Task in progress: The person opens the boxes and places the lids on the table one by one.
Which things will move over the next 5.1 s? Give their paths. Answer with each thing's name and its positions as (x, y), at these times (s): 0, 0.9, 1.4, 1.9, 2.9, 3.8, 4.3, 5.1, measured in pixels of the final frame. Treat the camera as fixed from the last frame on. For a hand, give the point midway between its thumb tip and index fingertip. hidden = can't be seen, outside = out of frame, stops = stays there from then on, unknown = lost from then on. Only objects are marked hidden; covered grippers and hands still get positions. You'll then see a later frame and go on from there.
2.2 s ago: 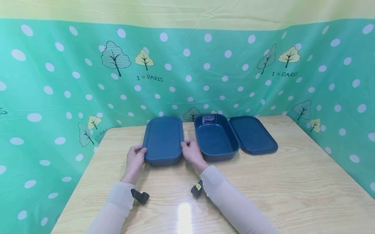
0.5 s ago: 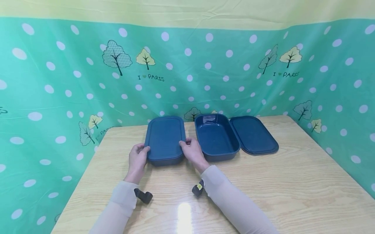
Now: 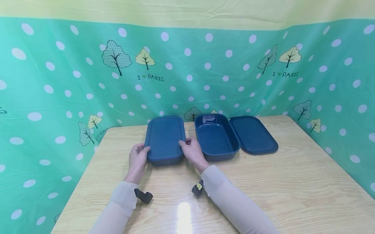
left hand: (143, 146) (143, 145) (143, 145) (143, 146) (143, 146) (143, 145) (149, 144) (161, 150)

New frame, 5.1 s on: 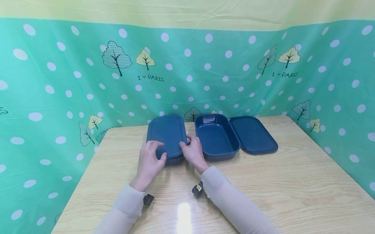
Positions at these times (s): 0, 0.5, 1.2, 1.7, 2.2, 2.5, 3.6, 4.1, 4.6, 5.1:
left hand: (162, 150) (164, 153) (167, 157) stops

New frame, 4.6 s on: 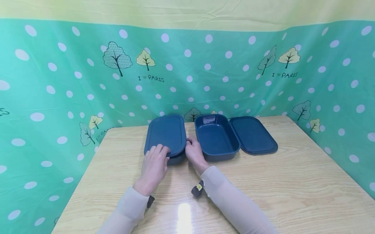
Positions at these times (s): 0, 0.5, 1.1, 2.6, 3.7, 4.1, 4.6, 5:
dark blue plastic lid: (166, 136) (166, 135) (166, 135) (165, 133) (164, 131) (163, 131) stops
left hand: (167, 156) (167, 155) (166, 154) (165, 152) (163, 150) (162, 149) (161, 148) (159, 147)

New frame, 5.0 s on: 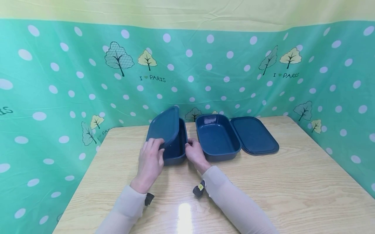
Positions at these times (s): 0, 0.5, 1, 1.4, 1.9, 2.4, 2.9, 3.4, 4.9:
dark blue plastic lid: (163, 128) (163, 127) (162, 126) (160, 124) (160, 123) (159, 122) (158, 122) (156, 121) (150, 120)
left hand: (161, 146) (159, 145) (156, 144) (155, 142) (153, 141) (151, 140) (149, 139) (147, 139) (139, 137)

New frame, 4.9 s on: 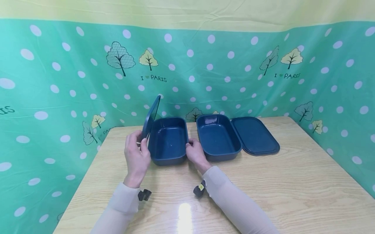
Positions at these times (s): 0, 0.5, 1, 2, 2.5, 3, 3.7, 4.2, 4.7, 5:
dark blue plastic lid: (151, 120) (149, 119) (146, 120) (143, 121) (141, 123) (138, 123) (136, 124) (134, 125) (132, 126) (131, 127)
left hand: (140, 137) (138, 136) (135, 136) (130, 135) (128, 135) (124, 135) (121, 136) (118, 136) (116, 138) (115, 138)

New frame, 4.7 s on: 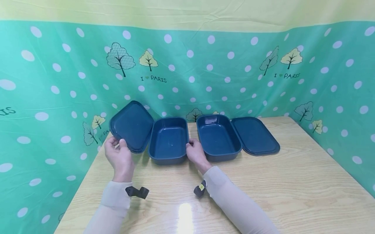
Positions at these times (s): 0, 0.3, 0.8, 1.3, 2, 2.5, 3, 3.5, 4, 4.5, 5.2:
dark blue plastic lid: (132, 127) (131, 127) (130, 129) (130, 130) (129, 132) (128, 132) (127, 133) (127, 135) (126, 135) stops

